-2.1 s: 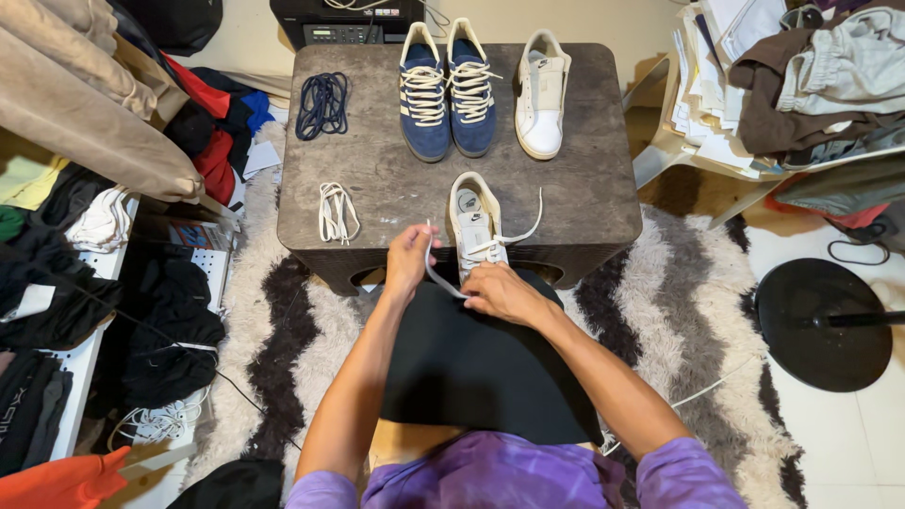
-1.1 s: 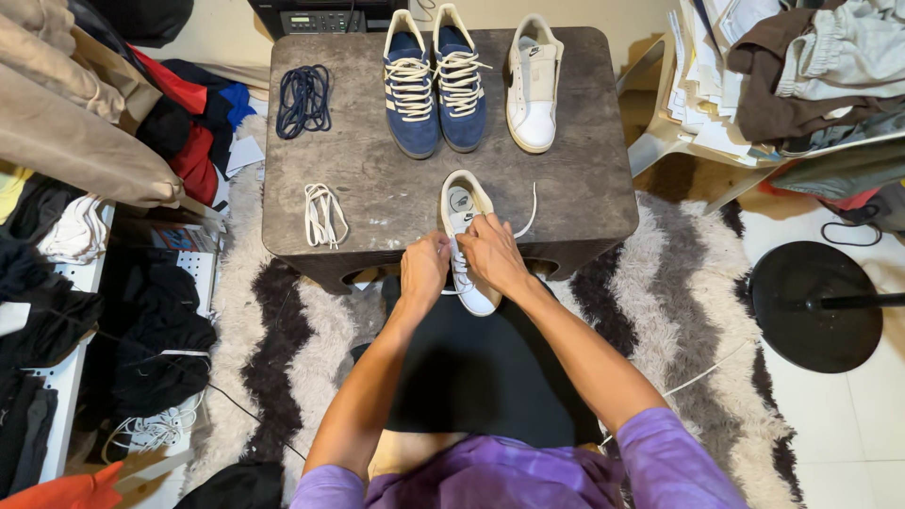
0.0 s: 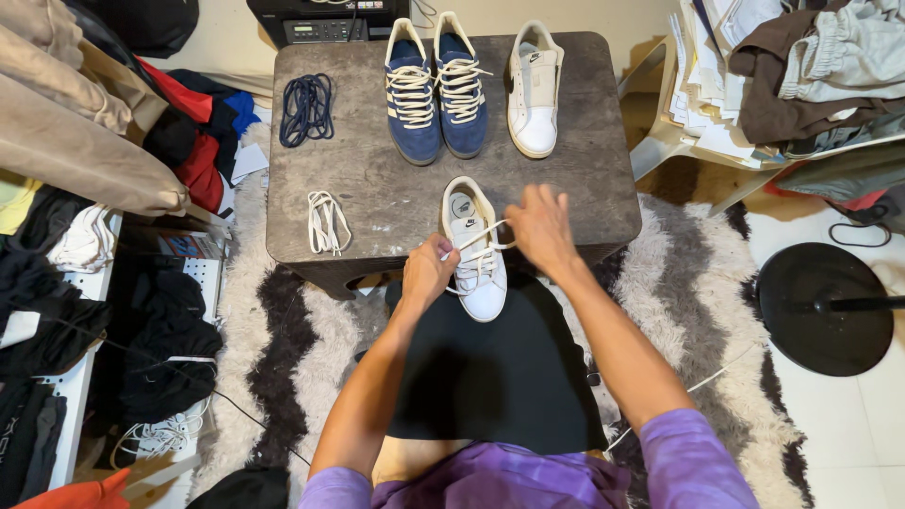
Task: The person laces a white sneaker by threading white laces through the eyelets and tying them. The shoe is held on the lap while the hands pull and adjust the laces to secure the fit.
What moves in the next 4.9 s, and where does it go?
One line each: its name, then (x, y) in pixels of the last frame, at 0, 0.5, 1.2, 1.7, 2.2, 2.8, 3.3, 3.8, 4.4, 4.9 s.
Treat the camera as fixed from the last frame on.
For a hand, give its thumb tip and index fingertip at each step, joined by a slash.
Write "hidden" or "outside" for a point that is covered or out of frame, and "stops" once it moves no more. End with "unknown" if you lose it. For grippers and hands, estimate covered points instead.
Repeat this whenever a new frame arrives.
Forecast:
white shoelace: (477, 250) (481, 245) (470, 255) (472, 256) (477, 254) (466, 257) (467, 256) (476, 253) (496, 255) (500, 257)
left hand: (457, 250)/(446, 247) (479, 283)/(472, 272) (447, 259)/(457, 236) (443, 259)/(453, 237) (449, 259)/(455, 237) (449, 257)/(455, 236) (450, 257)/(454, 236) (453, 254)/(457, 236) (485, 245)/(498, 235) (493, 246)/(498, 241)
right hand: (509, 221)/(511, 220) (525, 222)/(519, 209) (480, 245)/(474, 237) (487, 245)/(483, 242) (527, 230)/(523, 227) (473, 252)/(474, 242) (479, 245)/(481, 239) (498, 236)/(492, 232) (537, 257)/(530, 253) (542, 255)/(533, 249)

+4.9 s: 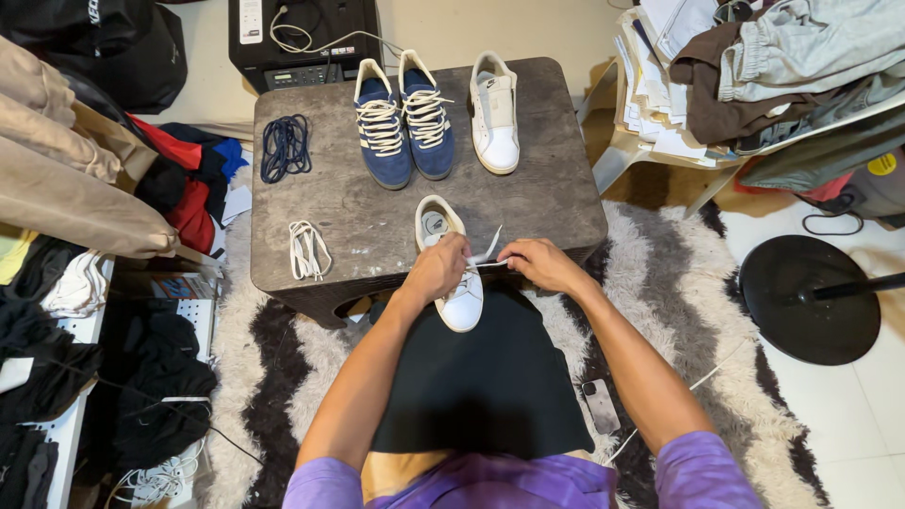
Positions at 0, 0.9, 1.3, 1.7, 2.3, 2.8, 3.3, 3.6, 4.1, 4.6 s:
white shoelace: (471, 267) (469, 270) (465, 271) (453, 269) (448, 262) stops
left hand: (463, 257)/(467, 253) (458, 263)/(461, 256) (459, 256)/(454, 254) (431, 240)/(434, 235) (391, 249)/(386, 246) (376, 253)/(375, 246) (366, 250)/(364, 250) (354, 244)/(356, 244) (341, 241)/(350, 237) (341, 240)/(348, 237)
right hand: (510, 262)/(502, 257) (508, 267)/(501, 261) (510, 262)/(500, 258) (513, 261)/(504, 255) (524, 228)/(520, 222) (532, 214)/(528, 207) (542, 198)/(542, 184) (546, 197)/(547, 186) (553, 199)/(555, 198) (554, 198)/(558, 198)

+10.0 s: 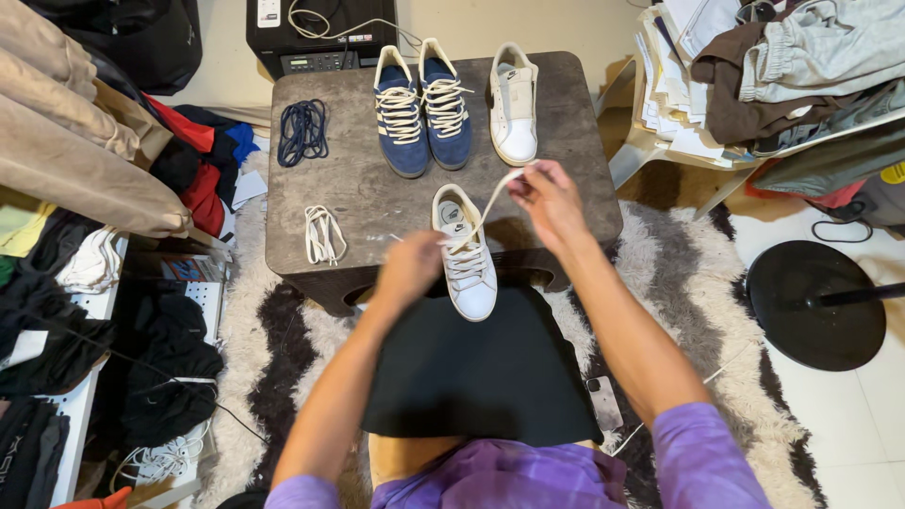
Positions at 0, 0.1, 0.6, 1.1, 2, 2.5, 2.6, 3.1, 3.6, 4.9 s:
white shoelace: (465, 252) (474, 249) (469, 234) (481, 239) (477, 243) (463, 249) (464, 249) (461, 252) (462, 254) (474, 261)
left hand: (438, 251)/(441, 238) (469, 258)/(472, 246) (464, 255)/(462, 252) (481, 257)/(476, 250) (465, 256)/(473, 244) (408, 233)/(413, 219) (397, 227)/(399, 216) (383, 244)/(385, 228) (393, 245)/(394, 229) (473, 243)/(475, 236)
right hand: (529, 171)/(529, 170) (509, 171)/(511, 170) (502, 178)/(503, 180) (510, 181)/(513, 183) (528, 182)/(531, 182) (546, 183)/(549, 181) (554, 185)/(557, 183) (569, 204)/(571, 201) (563, 219)/(565, 214) (485, 236)/(486, 231)

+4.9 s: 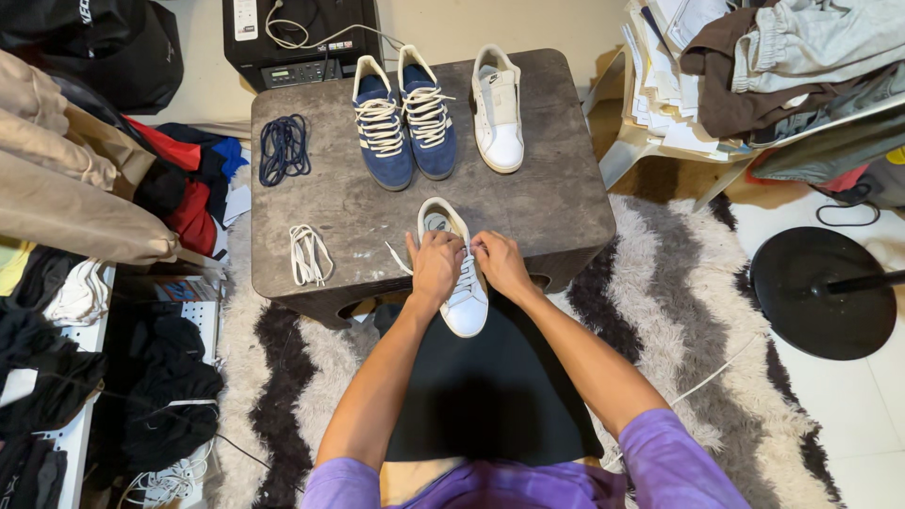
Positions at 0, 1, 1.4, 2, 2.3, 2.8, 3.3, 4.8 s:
white shoelace: (464, 273) (452, 269) (449, 271) (449, 268) stops
left hand: (463, 255)/(464, 247) (425, 247)/(423, 244) (421, 251)/(420, 246) (413, 251)/(415, 248) (414, 251)/(415, 248) (406, 248)/(406, 245) (384, 242)/(382, 240) (381, 238)/(376, 240)

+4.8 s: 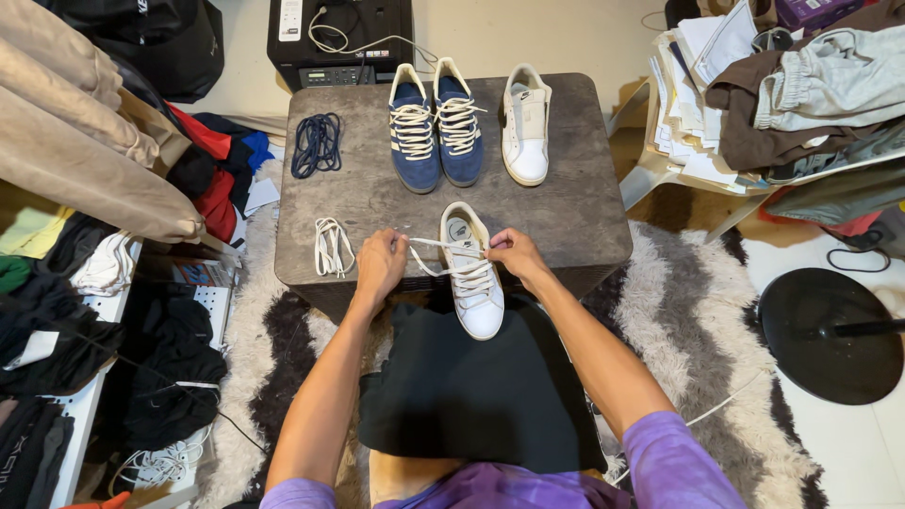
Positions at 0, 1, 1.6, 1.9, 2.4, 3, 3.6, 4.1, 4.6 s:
white shoelace: (467, 266) (467, 266) (464, 264) (465, 263) (470, 268) (451, 274) (451, 278) (444, 288) (456, 278)
left hand: (405, 236)/(399, 238) (405, 238)/(399, 241) (418, 230)/(415, 228) (454, 236)/(455, 229) (436, 276)/(435, 263) (441, 278)/(435, 269) (443, 260)/(435, 257) (401, 239)/(392, 238) (438, 263)/(439, 260)
right hand: (486, 253)/(491, 245) (486, 254)/(492, 245) (479, 250)/(486, 224) (465, 239)/(462, 229) (535, 239)/(542, 225) (453, 274)/(448, 259) (459, 292)/(452, 281) (460, 308)/(457, 300) (465, 269)/(460, 260)

